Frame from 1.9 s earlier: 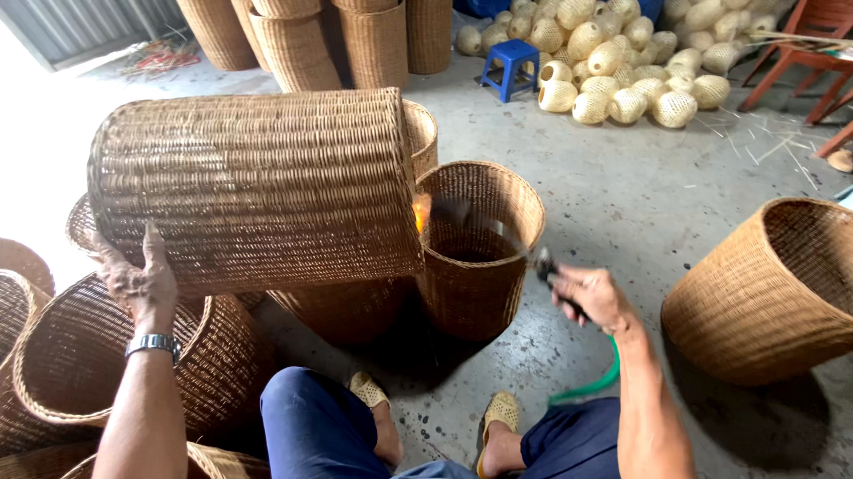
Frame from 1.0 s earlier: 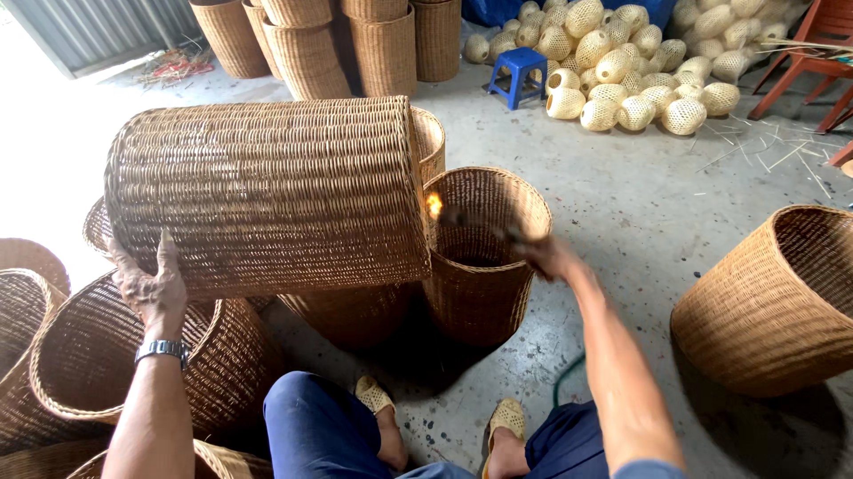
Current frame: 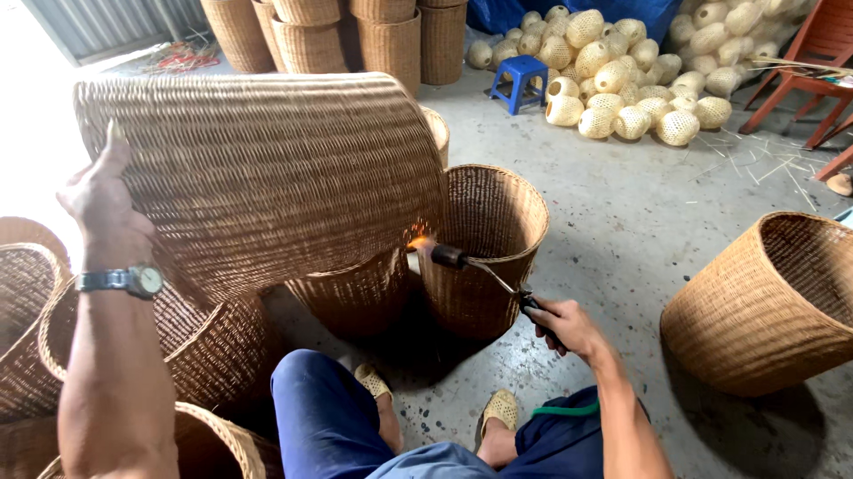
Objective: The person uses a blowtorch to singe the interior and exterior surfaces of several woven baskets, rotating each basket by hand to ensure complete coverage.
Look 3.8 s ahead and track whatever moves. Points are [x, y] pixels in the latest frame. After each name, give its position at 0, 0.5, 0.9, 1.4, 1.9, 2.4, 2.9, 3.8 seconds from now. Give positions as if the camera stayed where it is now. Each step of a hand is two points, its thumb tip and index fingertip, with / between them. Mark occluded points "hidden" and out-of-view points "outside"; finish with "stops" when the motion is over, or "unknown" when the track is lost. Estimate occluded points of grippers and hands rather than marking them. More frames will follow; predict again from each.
gas blowtorch with green hose: [504, 283] [544, 241] [568, 263] [659, 249] [663, 229] [644, 204] [787, 213] hidden
large brown wicker basket: [267, 180] [248, 180] [244, 184] [269, 112] [439, 181] [416, 225] [471, 234] outside
left hand: [112, 136]/[104, 161] [55, 96]/[55, 88] [44, 65]/[50, 73] [321, 83]/[297, 89] [441, 347]/[454, 328] [318, 349]/[276, 320] [330, 330]/[329, 280] [535, 322]/[550, 301]
right hand: [534, 311]/[526, 311] [575, 271]/[563, 271] [590, 298]/[581, 312] [654, 296]/[648, 295] [655, 276]/[641, 290] [634, 269]/[622, 267] [744, 283]/[727, 285] outside

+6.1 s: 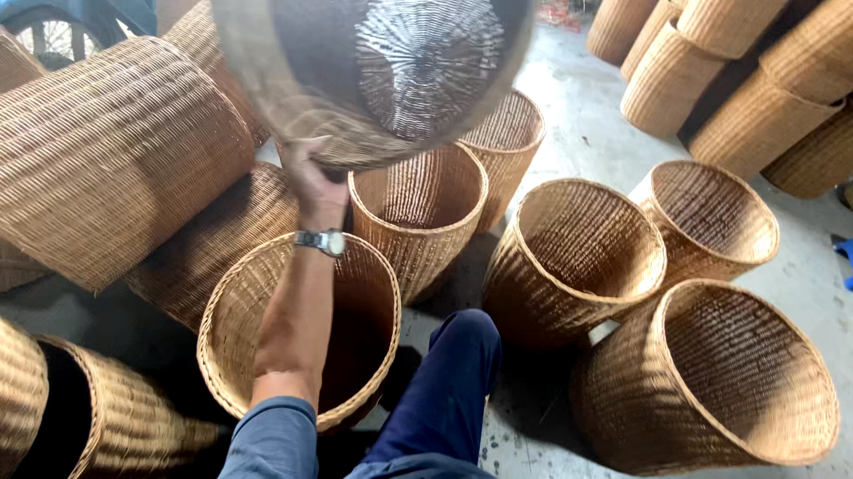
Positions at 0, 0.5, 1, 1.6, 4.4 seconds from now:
large brown wicker basket: [373, 67] [281, 63] [336, 58] hidden hidden
left hand: [320, 141]/[319, 123] [293, 168]/[275, 154] [414, 201]/[406, 177] [562, 364]/[573, 343] unknown

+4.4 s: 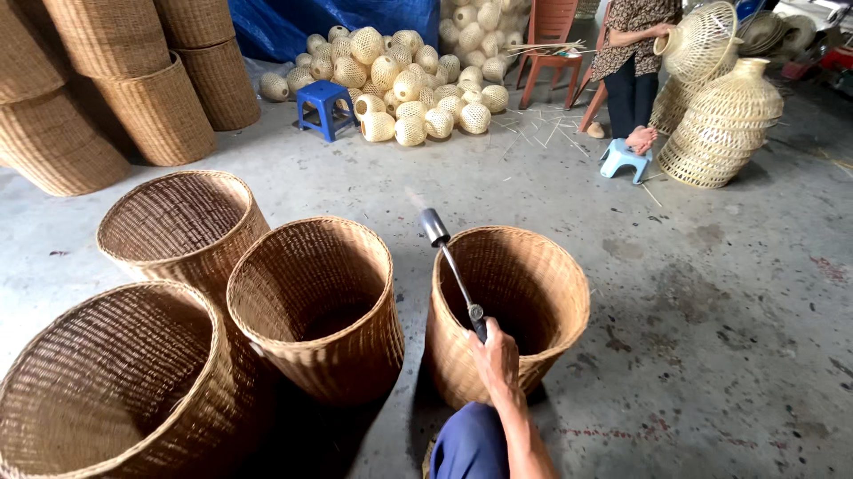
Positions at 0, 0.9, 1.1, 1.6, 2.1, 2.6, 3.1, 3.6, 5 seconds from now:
gas blowtorch with green hose: [461, 282] [540, 276] [558, 283] [718, 349] [657, 341] [583, 334] [565, 316] [569, 346] [322, 390]
large brown wicker basket: [507, 314] [506, 295] [503, 297] [538, 238] [385, 133] [105, 246] [201, 247] [229, 236] [243, 228]
right hand: [468, 330]/[480, 326] [523, 322]/[536, 324] [535, 326]/[544, 331] [634, 367]/[645, 381] [613, 388]/[626, 404] [555, 379]/[568, 390] [551, 375]/[564, 390] [568, 405]/[578, 418] [373, 409]/[380, 399]

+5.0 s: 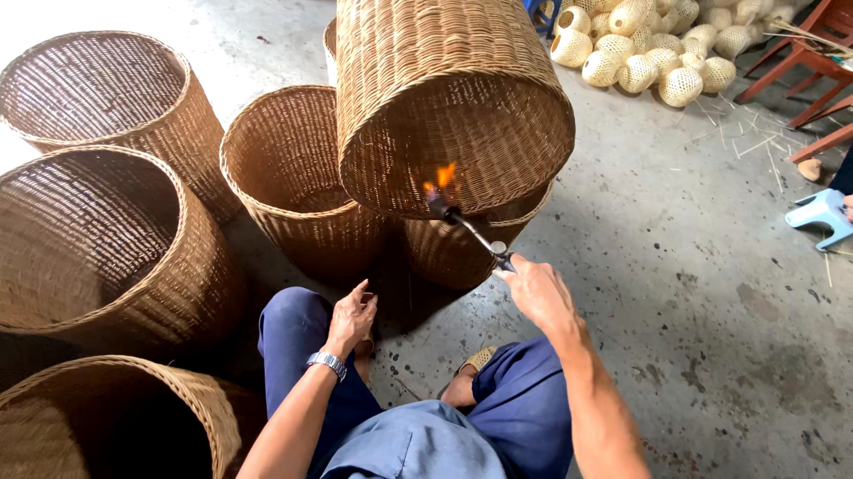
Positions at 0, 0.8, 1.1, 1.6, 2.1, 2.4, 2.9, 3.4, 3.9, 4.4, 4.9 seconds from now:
gas blowtorch with green hose: [477, 236] [478, 205] [452, 193] [466, 163] [459, 142] [444, 129] [441, 115] [436, 115] [447, 130] [464, 161] [441, 213]
large brown wicker basket: [450, 100] [450, 100] [450, 100] [450, 100] [450, 100] [450, 100] [450, 100] [450, 100] [441, 73] [442, 79] [443, 86]
left hand: [373, 301]/[367, 281] [298, 267]/[286, 236] [294, 271]/[274, 238] [298, 268]/[279, 235] [299, 266]/[282, 233] [302, 267]/[283, 232] [331, 242]/[303, 207] [359, 207]/[325, 173] [363, 207]/[328, 174] [364, 205]/[329, 174] [354, 206]/[327, 182]
right hand: [512, 270]/[517, 268] [506, 226]/[522, 234] [479, 213]/[490, 224] [480, 185]/[483, 176] [460, 166]/[471, 163] [451, 155]/[465, 160] [439, 129]/[448, 141] [433, 125]/[441, 134] [455, 158]/[464, 164] [471, 200]/[482, 201] [467, 252]/[473, 241]

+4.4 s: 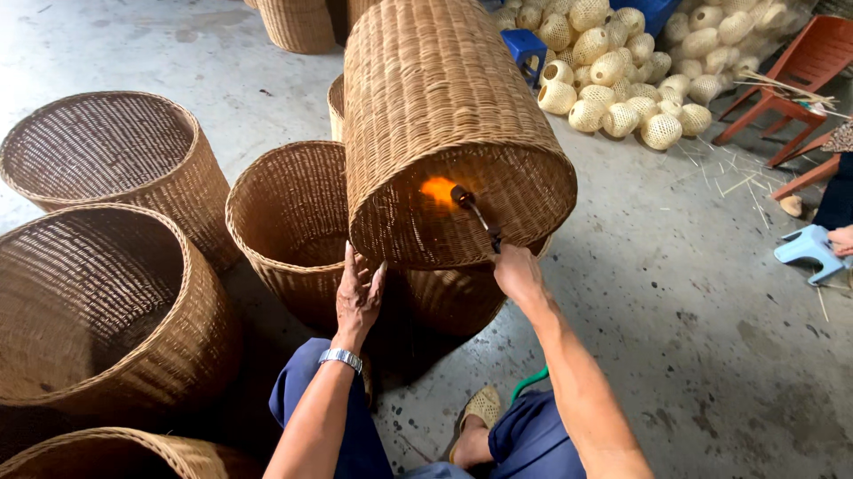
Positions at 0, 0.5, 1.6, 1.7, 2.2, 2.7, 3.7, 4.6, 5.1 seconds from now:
gas blowtorch with green hose: [481, 220] [465, 278] [512, 266] [494, 270] [557, 304] [515, 286] [475, 188] [416, 226] [400, 221]
large brown wicker basket: [453, 136] [453, 142] [450, 133] [448, 131] [445, 153] [438, 152] [451, 152] [389, 171] [390, 169]
left hand: [383, 269]/[347, 238] [372, 270]/[343, 245] [374, 255]/[345, 233] [370, 248]/[347, 224] [365, 283]/[340, 245] [365, 289]/[341, 254] [365, 274]/[343, 240] [319, 300]/[288, 251] [340, 318]/[293, 271]
right hand: [491, 258]/[501, 259] [495, 320]/[499, 306] [518, 320]/[528, 305] [517, 318]/[527, 302] [560, 365]/[572, 350] [524, 343]/[538, 320] [476, 201]/[484, 209] [432, 254]/[440, 235] [409, 238]/[420, 233]

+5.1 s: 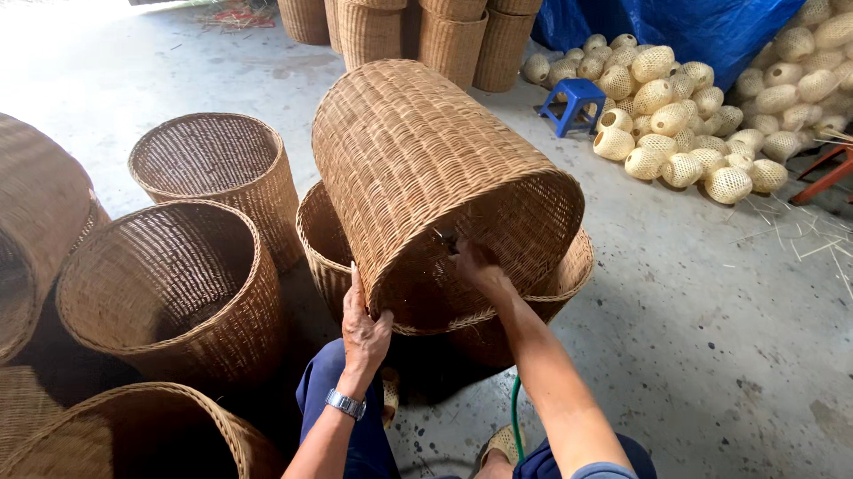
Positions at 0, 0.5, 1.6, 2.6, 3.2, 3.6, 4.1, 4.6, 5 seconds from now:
gas blowtorch with green hose: [445, 241] [464, 254] [542, 330] [519, 329] [496, 293] [503, 255] [492, 250] [482, 245] [494, 265]
large brown wicker basket: [443, 194] [446, 188] [457, 197] [476, 194] [471, 184] [470, 185] [473, 184] [475, 184] [470, 179]
left hand: [382, 312]/[350, 264] [387, 309]/[361, 256] [406, 304]/[392, 250] [411, 293]/[393, 243] [412, 299]/[384, 253] [407, 307]/[384, 259] [413, 303]/[385, 259] [412, 308]/[384, 259] [410, 296]/[392, 254]
right hand: [452, 256]/[462, 254] [484, 276]/[490, 269] [560, 377]/[570, 364] [544, 376]/[547, 361] [519, 332]/[523, 315] [512, 287]/[521, 290] [482, 238]/[493, 242] [486, 254]/[497, 259] [510, 298]/[512, 288]

